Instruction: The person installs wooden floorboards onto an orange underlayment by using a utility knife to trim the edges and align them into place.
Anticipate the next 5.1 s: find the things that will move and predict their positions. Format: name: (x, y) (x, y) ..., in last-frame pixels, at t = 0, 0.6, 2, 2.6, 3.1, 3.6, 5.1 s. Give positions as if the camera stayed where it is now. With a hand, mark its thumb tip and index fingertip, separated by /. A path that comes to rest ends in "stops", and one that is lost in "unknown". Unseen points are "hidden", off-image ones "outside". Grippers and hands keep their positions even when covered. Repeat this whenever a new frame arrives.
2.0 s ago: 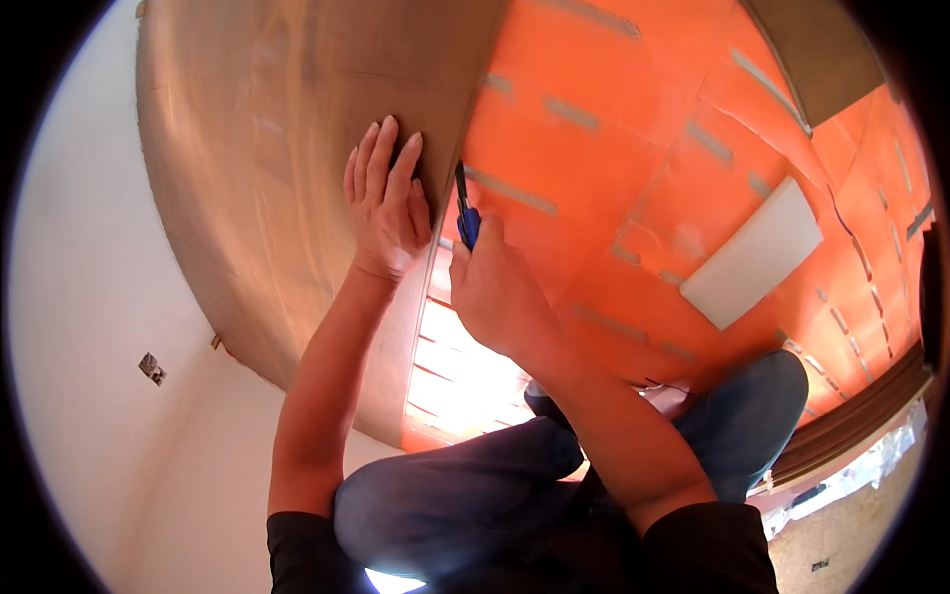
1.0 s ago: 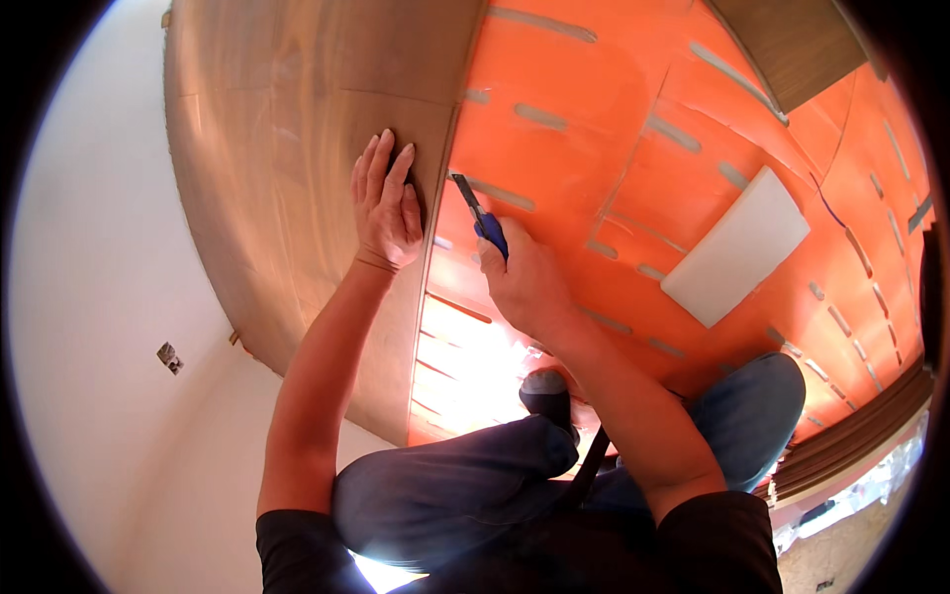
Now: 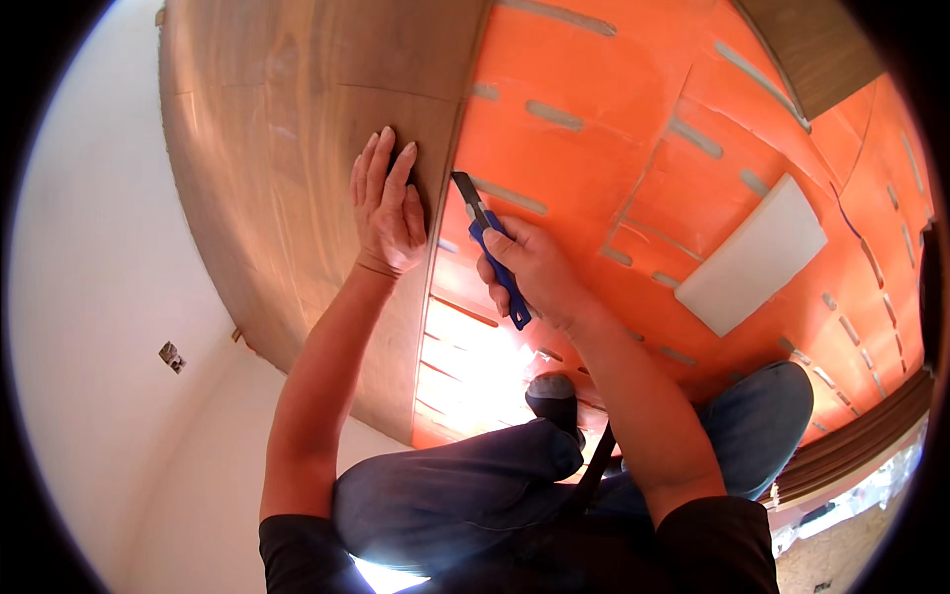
blue utility knife: (493, 249) (507, 233) (483, 245) (588, 287) stops
left hand: (406, 187)/(412, 146) (408, 187)/(413, 145) (406, 188)/(413, 147) (411, 185)/(417, 144) (412, 186)/(418, 144) (409, 188)/(415, 146) (431, 180)/(426, 143)
right hand: (489, 231)/(482, 249) (499, 247)/(509, 248) (511, 253)/(488, 241) (483, 190)/(485, 186) (449, 209)/(450, 176) (462, 208)/(466, 196) (483, 165)/(491, 157)

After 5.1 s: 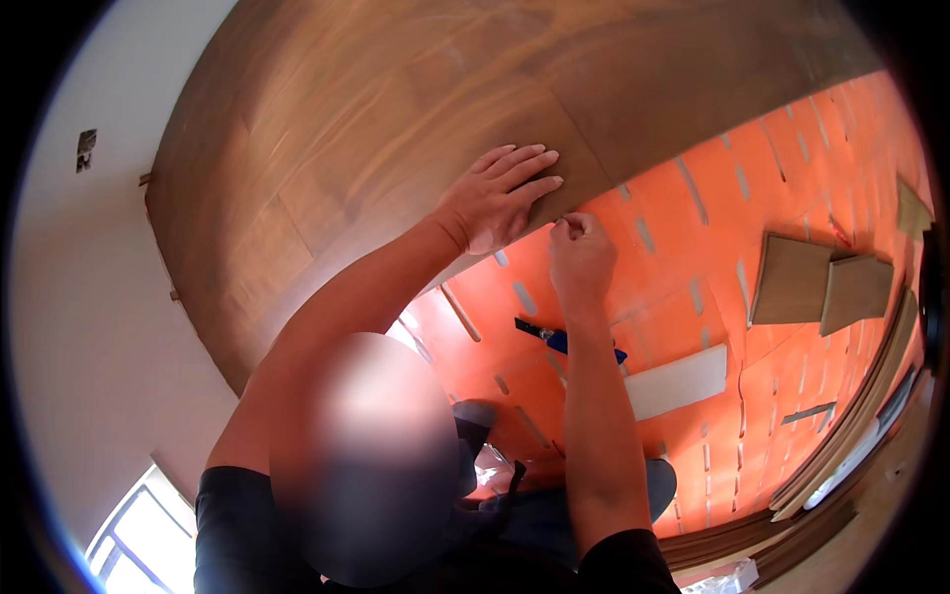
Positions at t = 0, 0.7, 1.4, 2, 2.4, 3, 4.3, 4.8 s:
thin wood sliver: hidden hidden hidden hidden hidden (562, 350) outside outside
small wood chip: (560, 221) (680, 369) (688, 492) hidden hidden hidden hidden hidden
left hand: (526, 202)/(556, 180) (526, 205)/(547, 177) (531, 261)/(549, 224) (675, 308)/(683, 295) (698, 314)/(692, 311) (547, 340)/(572, 330) unknown
right hand: (562, 222)/(563, 219) (681, 376)/(679, 377) (682, 495)/(689, 483) (669, 478)/(679, 471) (670, 478)/(679, 468) (681, 480)/(689, 470) (684, 470)/(688, 463) (683, 471)/(689, 464)

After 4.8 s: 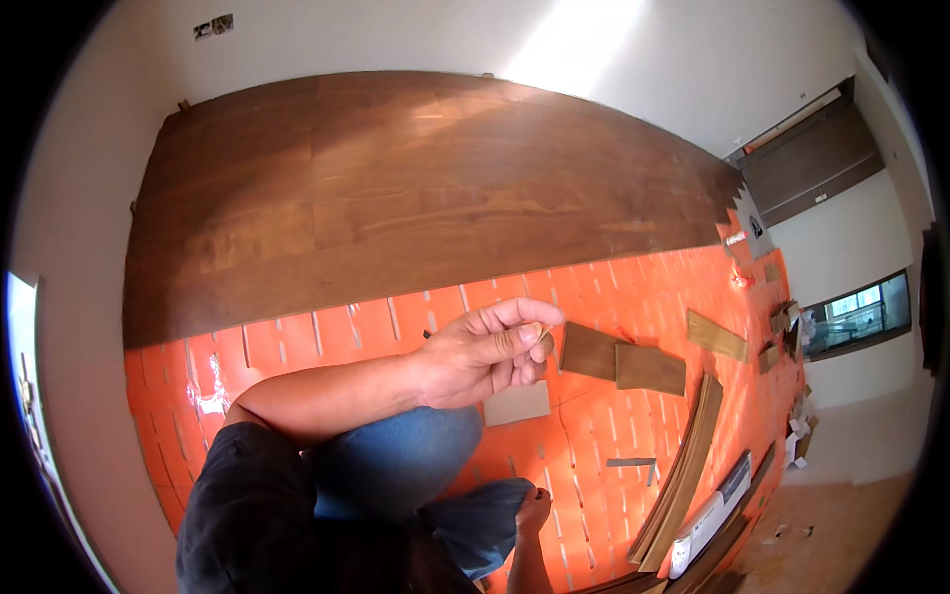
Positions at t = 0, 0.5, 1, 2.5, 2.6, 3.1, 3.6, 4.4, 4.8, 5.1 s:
left hand: (522, 326)/(560, 318) (517, 315)/(556, 311) (520, 315)/(554, 310) (514, 312)/(539, 321) (516, 312)/(539, 321) (469, 288)/(479, 313) (47, 338)/(52, 332) (43, 375)/(42, 375) (208, 262)/(209, 244) (398, 362)/(410, 351)
right hand: (534, 488)/(537, 491) (535, 488)/(537, 491) (534, 489)/(536, 491) (535, 490)/(536, 492) (535, 489)/(537, 492) (538, 482)/(538, 485) (518, 445)/(527, 446) (500, 454)/(503, 455) (502, 450)/(510, 443) (491, 408)/(494, 387)

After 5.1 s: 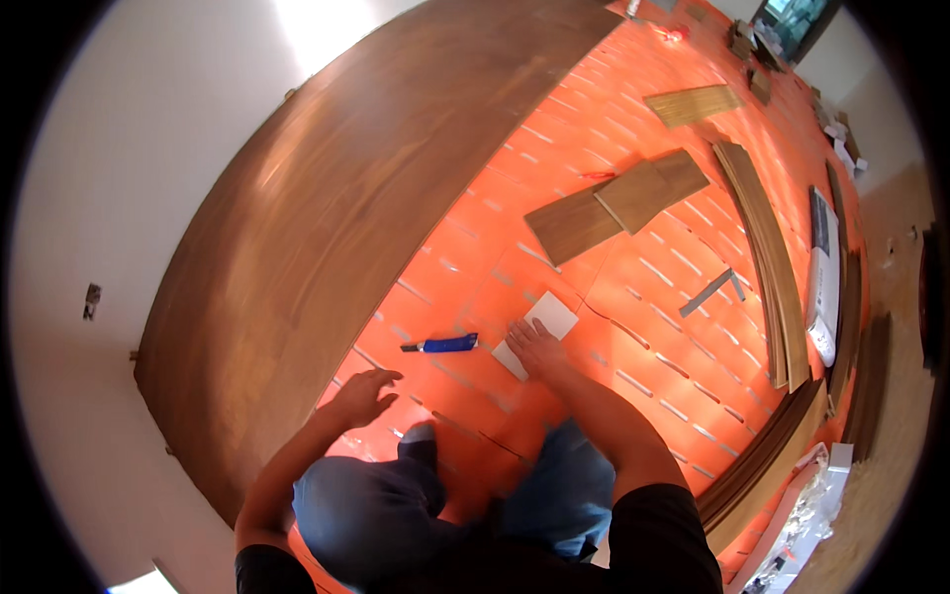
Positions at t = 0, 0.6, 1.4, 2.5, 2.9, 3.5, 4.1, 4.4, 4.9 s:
blue utility knife: (444, 345) (460, 339) hidden (517, 202) (517, 202) (517, 202) hidden hidden hidden
white rectangular block: (536, 334) (664, 316) (687, 319) (685, 312) (674, 325) (683, 313) (681, 299) stops
left hand: (392, 396)/(396, 377) (441, 363)/(445, 340) (436, 364)/(433, 345) (571, 140)/(567, 126) (594, 134)/(583, 118) (592, 137)/(582, 122) stops
right hand: (523, 354)/(512, 332) (645, 351)/(674, 329) (668, 320)/(674, 306) (669, 327)/(674, 320) (656, 340)/(666, 334) (664, 319)/(665, 325) (690, 188)/(696, 185) (674, 155)/(687, 153) (676, 154)/(687, 153)

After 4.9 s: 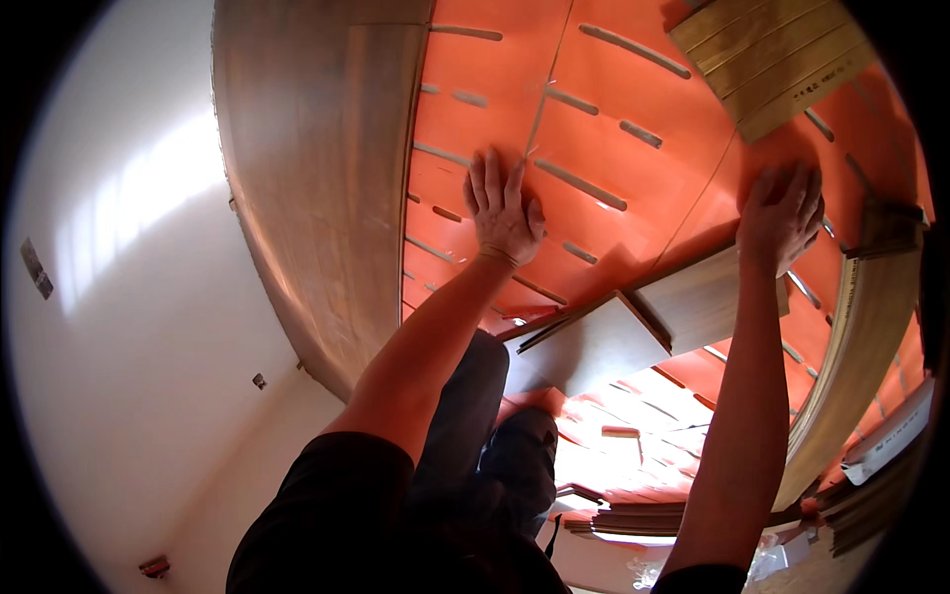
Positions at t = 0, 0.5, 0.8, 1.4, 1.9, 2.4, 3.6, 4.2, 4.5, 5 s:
blue utility knife: hidden hidden hidden hidden hidden (410, 35) outside outside (684, 31) outside
left hand: (536, 201)/(517, 159) (531, 209)/(509, 167) (415, 266)/(410, 257) (430, 333)/(427, 327) (423, 329)/(421, 325) (359, 56)/(382, 62) outside outside outside outside
right hand: (770, 170)/(802, 162) (764, 170)/(794, 162) (771, 176)/(799, 168) (772, 180)/(803, 171) (771, 182)/(802, 171) (768, 190)/(801, 179) (761, 214)/(792, 207) (616, 54)/(696, 51) (648, 88)/(669, 91) unknown

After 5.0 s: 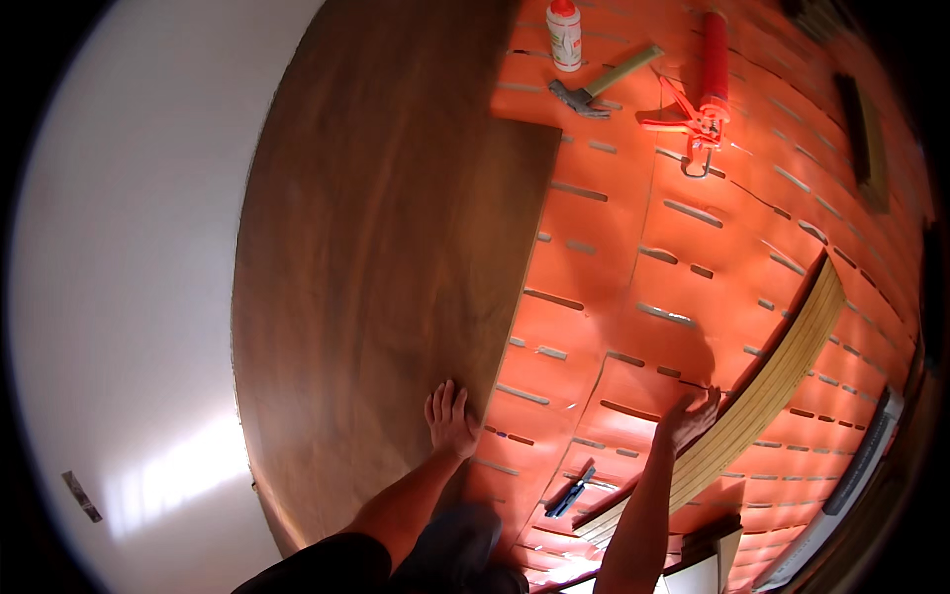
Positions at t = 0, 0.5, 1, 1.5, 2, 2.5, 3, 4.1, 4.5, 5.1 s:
blue utility knife: (568, 493) (568, 493) (568, 493) (559, 500) (535, 362) (512, 323) (518, 304) (516, 309) (514, 335) (532, 325)
left hand: (471, 414)/(462, 390) (503, 275)/(508, 252) (512, 208)/(514, 181) stops
right hand: (688, 397)/(709, 393) (681, 388)/(702, 378) (669, 418)/(689, 412) (545, 500)/(566, 495) (524, 376)/(548, 348) (508, 342)/(525, 316) (519, 350)/(528, 314) (516, 352)/(524, 321) (507, 349)/(520, 315) (525, 344)/(542, 320)

